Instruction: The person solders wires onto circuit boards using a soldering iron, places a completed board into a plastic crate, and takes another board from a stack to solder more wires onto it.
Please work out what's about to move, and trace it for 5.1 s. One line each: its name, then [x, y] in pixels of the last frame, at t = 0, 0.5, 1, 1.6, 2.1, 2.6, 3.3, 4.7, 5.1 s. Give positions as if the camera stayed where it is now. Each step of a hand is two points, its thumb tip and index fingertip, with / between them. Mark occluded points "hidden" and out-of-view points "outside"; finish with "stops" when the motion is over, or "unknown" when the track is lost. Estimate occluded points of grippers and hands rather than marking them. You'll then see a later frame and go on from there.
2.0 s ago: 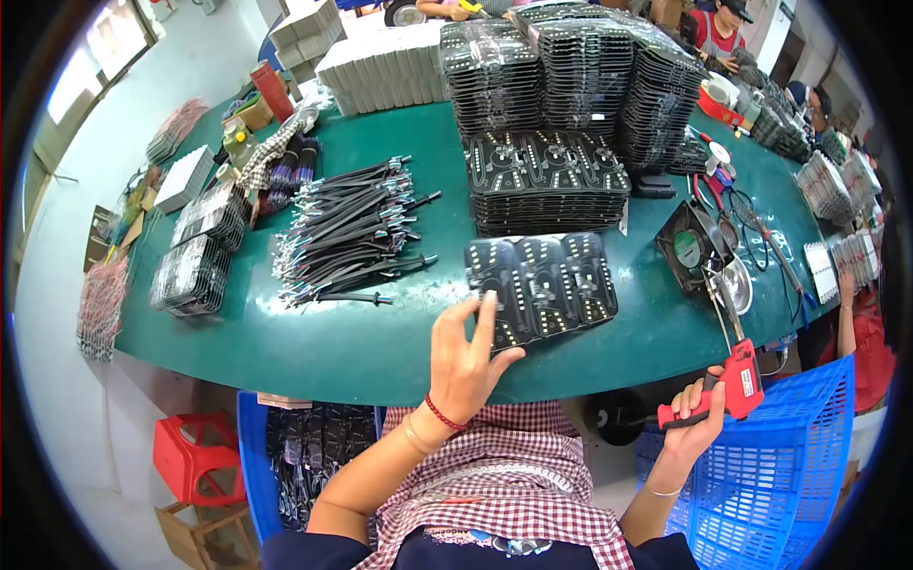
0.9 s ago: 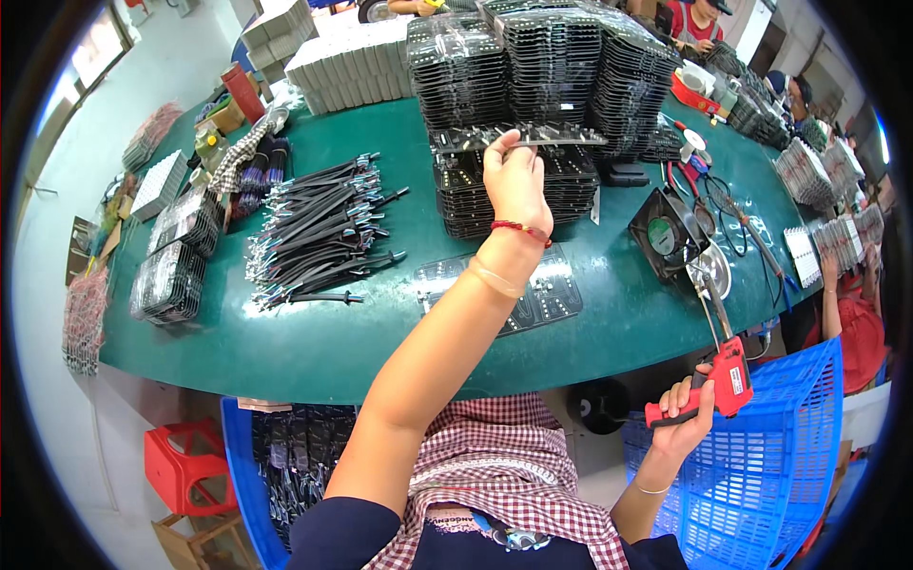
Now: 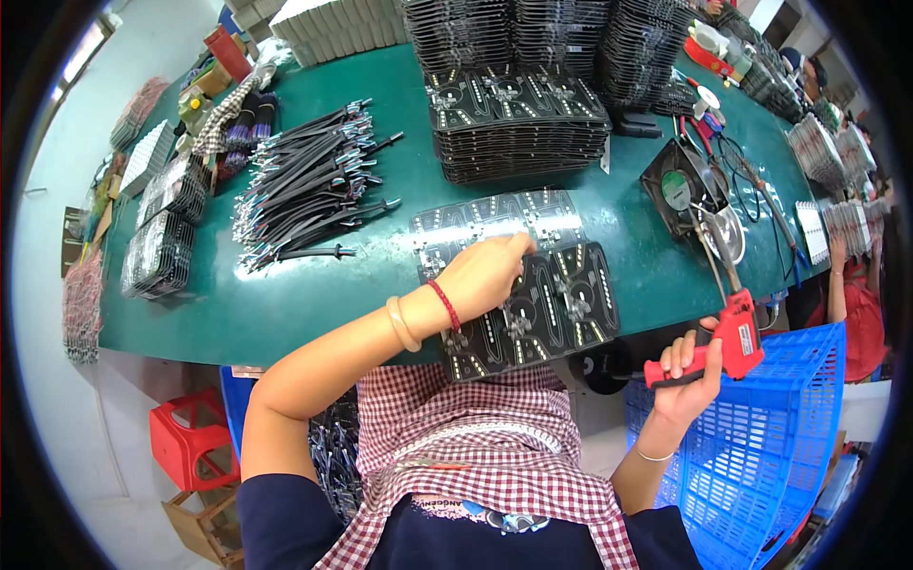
red soldering gun: [738, 331] [671, 270] [695, 288] [679, 267] [614, 281] [551, 310] [553, 321] [558, 318] [550, 323]
black sleeved cable with colored wires: [304, 254] [304, 254] [279, 255] [334, 256] [341, 266] stops
left hand: [515, 271]/[527, 248] [548, 371]/[547, 296] [345, 263]/[344, 255] [392, 266]/[394, 241] [399, 278]/[416, 258] [400, 283]/[424, 264] stops
right hand: [720, 341]/[706, 319] [657, 285]/[638, 272] [686, 307]/[662, 290] [674, 294]/[642, 274] [595, 312]/[587, 300] [530, 344]/[534, 335] [528, 356]/[533, 350] [534, 351]/[536, 337] [524, 356]/[528, 354]

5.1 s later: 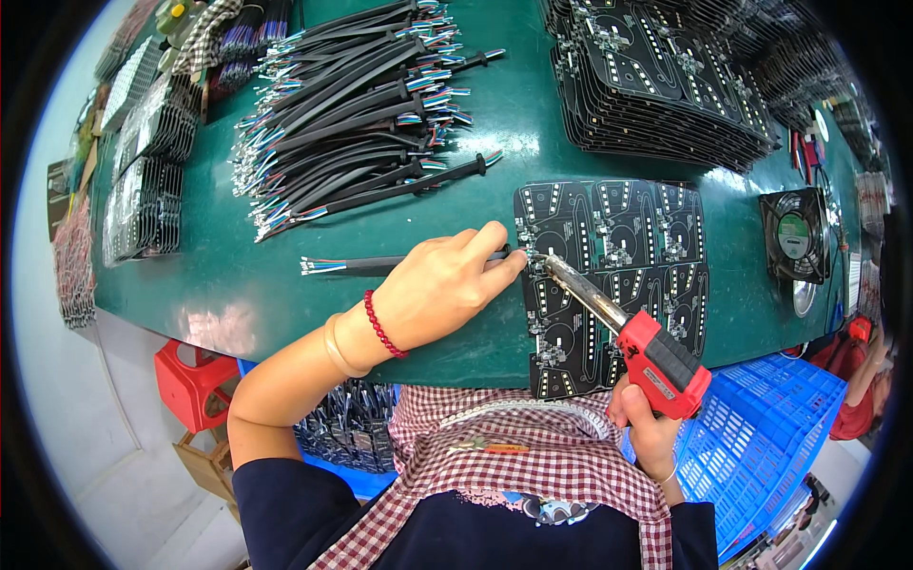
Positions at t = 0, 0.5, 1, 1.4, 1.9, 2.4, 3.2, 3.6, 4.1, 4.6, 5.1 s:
red soldering gun: [653, 353] [668, 353] [668, 335] [676, 325] [678, 322] [678, 324] [671, 326] [716, 333] [790, 341] [773, 349] [709, 361]
black sleeved cable with colored wires: [385, 194] [385, 194] [385, 194] [385, 194] [385, 194] [385, 194] [385, 194] [385, 194] [380, 193] [521, 309] [544, 366]
right hand: [622, 388]/[619, 376] [638, 388]/[633, 364] [646, 375]/[640, 365] [658, 361]/[644, 354] [664, 356]/[649, 349] [662, 358]/[649, 352] [651, 366]/[642, 354] [700, 365]/[676, 349] [777, 358]/[758, 334] [725, 370]/[735, 332] [647, 397]/[665, 365]

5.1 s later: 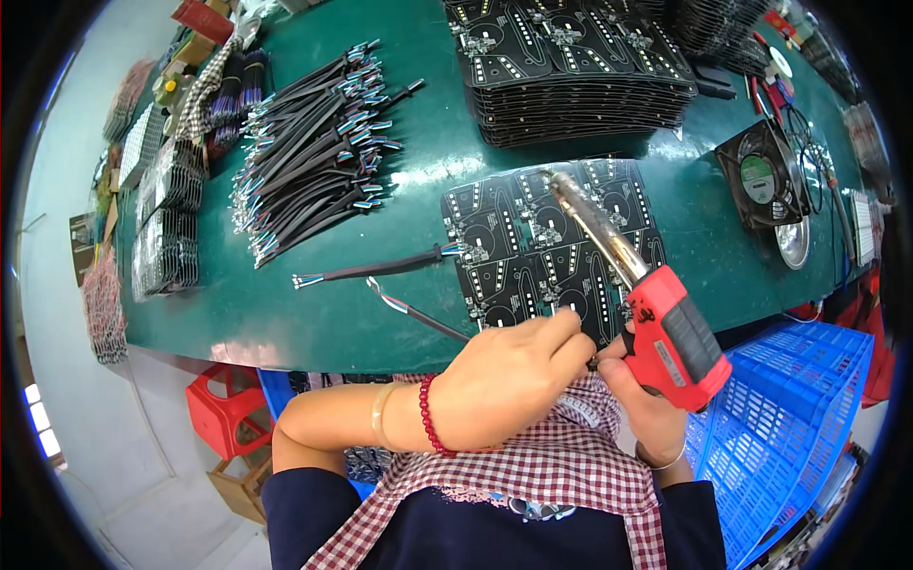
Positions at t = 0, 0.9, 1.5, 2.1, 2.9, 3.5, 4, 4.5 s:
red soldering gun: [669, 328] [695, 317] [725, 312] [681, 309] [659, 306] [671, 307] [664, 308] [677, 307]
black sleeved cable with colored wires: [478, 343] [499, 359] [499, 341] [439, 265] stops
left hand: [574, 373]/[581, 352] [574, 361]/[585, 341] [544, 331]/[585, 295] [492, 254]/[527, 231] [493, 256]/[525, 232] [496, 251]/[521, 231] stops
right hand: [604, 373]/[616, 337] [608, 357]/[637, 311] [657, 339]/[676, 302] [663, 339]/[652, 322] [640, 333]/[632, 353] [652, 338]/[646, 321] [644, 335]/[637, 350] [657, 336]/[652, 321]

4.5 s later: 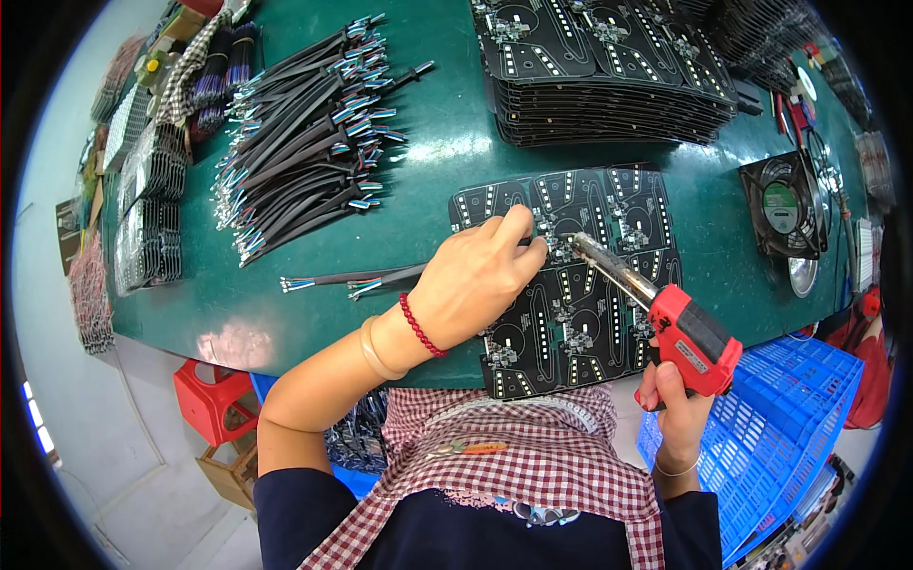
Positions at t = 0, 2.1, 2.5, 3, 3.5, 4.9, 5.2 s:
red soldering gun: [688, 332] [718, 330] [776, 290] [779, 326] [731, 333] hidden hidden
black sleeved cable with colored wires: hidden hidden hidden [299, 221] [551, 352] [485, 267] [522, 201]
left hand: [513, 263]/[540, 243] [518, 270]/[538, 246] [512, 266]/[529, 242] [331, 212]/[321, 198] [609, 364]/[601, 350] [560, 262]/[572, 240] [582, 228]/[610, 221]
right hand: [666, 361]/[661, 342] [688, 361]/[675, 345] [761, 314]/[742, 286] [760, 349]/[750, 315] [662, 361]/[682, 319] unknown

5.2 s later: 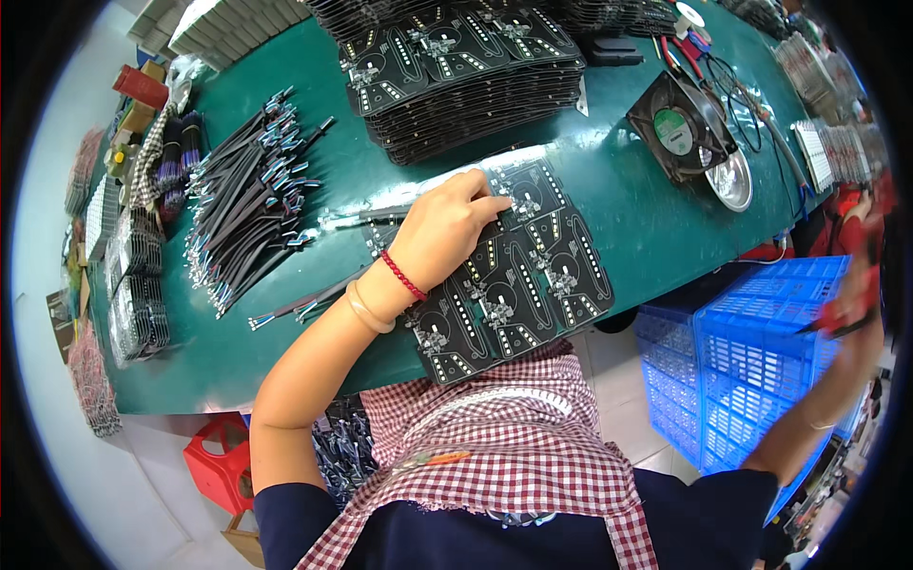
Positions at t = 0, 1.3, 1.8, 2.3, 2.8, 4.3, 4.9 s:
black sleeved cable with colored wires: [421, 211] [415, 219] [413, 220] [413, 219] [414, 221] [414, 230] [416, 236]
left hand: [481, 219]/[503, 205] [475, 232]/[504, 212] [476, 233]/[504, 212] [477, 232]/[505, 213] [480, 234]/[506, 214] [483, 240]/[506, 218] [489, 242]/[508, 215]

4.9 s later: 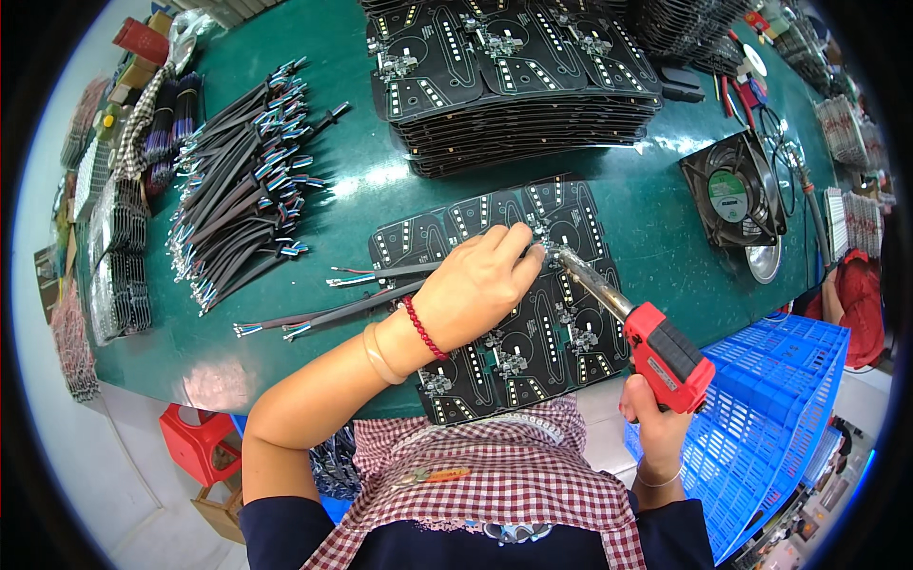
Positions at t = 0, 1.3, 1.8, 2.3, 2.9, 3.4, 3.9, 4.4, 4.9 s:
red soldering gun: [660, 348] [702, 351] [699, 377] [584, 373] [602, 355] [603, 411] [586, 412] [583, 417] [576, 424]
black sleeved cable with colored wires: hidden [216, 147] [329, 318] [416, 438] [369, 412] [344, 380] stops
left hand: [514, 276]/[541, 249] [257, 144]/[248, 122] [381, 298]/[385, 274] [490, 436]/[488, 422] [429, 403]/[446, 387] [391, 375]/[422, 359] [399, 382]/[425, 363] stops
right hand: [632, 379]/[636, 367] [667, 373]/[670, 348] [625, 403]/[646, 360] [513, 424]/[542, 371] [531, 407]/[554, 356] [578, 447]/[583, 410] [555, 446]/[556, 429] [549, 447]/[553, 432] [542, 450]/[550, 435]

